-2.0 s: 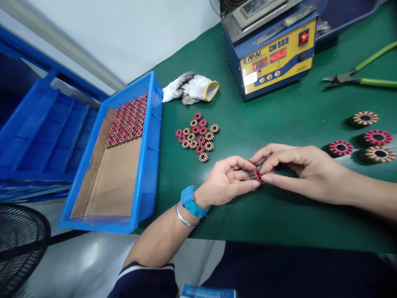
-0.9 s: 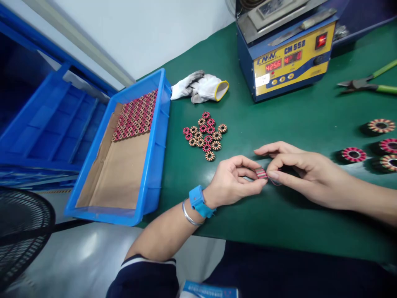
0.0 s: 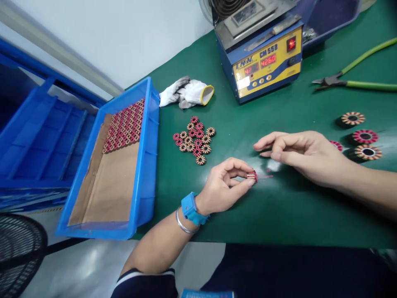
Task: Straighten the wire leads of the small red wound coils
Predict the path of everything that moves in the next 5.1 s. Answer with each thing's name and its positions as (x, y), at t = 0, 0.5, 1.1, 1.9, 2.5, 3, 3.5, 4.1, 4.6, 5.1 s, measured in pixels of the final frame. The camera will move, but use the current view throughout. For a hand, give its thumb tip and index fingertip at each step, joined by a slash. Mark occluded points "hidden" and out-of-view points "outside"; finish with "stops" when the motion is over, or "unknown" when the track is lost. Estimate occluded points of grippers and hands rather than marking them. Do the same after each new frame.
small red wound coil: (252, 176) (251, 173) (251, 174) (249, 173) (249, 173) (249, 171) (244, 169) (249, 173) (249, 173) (246, 180)
left hand: (261, 182)/(251, 174) (260, 182)/(250, 163) (258, 184)/(252, 170) (259, 184)/(249, 171) (258, 182)/(249, 170) (258, 179)/(247, 167) (254, 178)/(243, 166) (259, 185)/(248, 171) (261, 186)/(247, 169) (265, 193)/(250, 168)
right hand: (264, 161)/(274, 168) (255, 175)/(257, 177) (256, 174)/(257, 177) (257, 174)/(256, 176) (255, 173)/(256, 173) (257, 172)/(259, 169) (261, 188)/(259, 191) (257, 172)/(261, 177) (270, 175)/(256, 174) (265, 184)/(266, 192)

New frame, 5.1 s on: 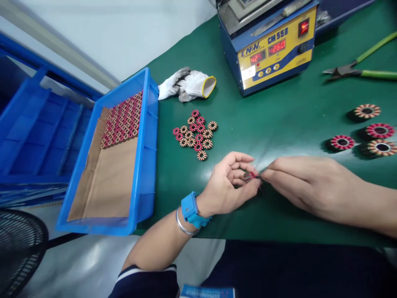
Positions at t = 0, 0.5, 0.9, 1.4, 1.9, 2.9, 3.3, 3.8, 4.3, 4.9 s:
small red wound coil: (249, 176) (244, 182) (242, 181) (239, 177) (234, 172) (232, 170) (235, 172) (240, 181) (237, 179) (236, 178)
left hand: (271, 190)/(254, 164) (262, 195)/(258, 186) (267, 187)/(258, 187) (264, 182)/(254, 184) (257, 170)/(248, 173) (254, 165)/(246, 169) (258, 170)/(250, 174) (258, 182)/(255, 188) (259, 181)/(254, 185) (261, 180)/(252, 185)
right hand: (271, 180)/(271, 189) (275, 187)/(266, 187) (272, 185)/(272, 190) (271, 172)/(271, 178) (260, 164)/(258, 170) (259, 173)/(244, 170) (262, 171)/(253, 171) (255, 177)/(269, 185) unknown

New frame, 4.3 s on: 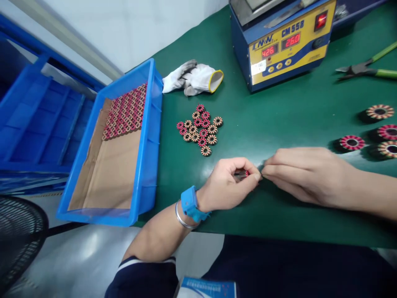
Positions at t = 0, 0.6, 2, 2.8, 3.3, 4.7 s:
small red wound coil: (242, 175) (240, 174) hidden (246, 175) (240, 170) (251, 155)
left hand: (265, 177)/(258, 182) (266, 176)/(257, 181) (262, 180)/(259, 188) (269, 177)/(257, 185) (271, 165)/(254, 175) (259, 164)/(246, 134)

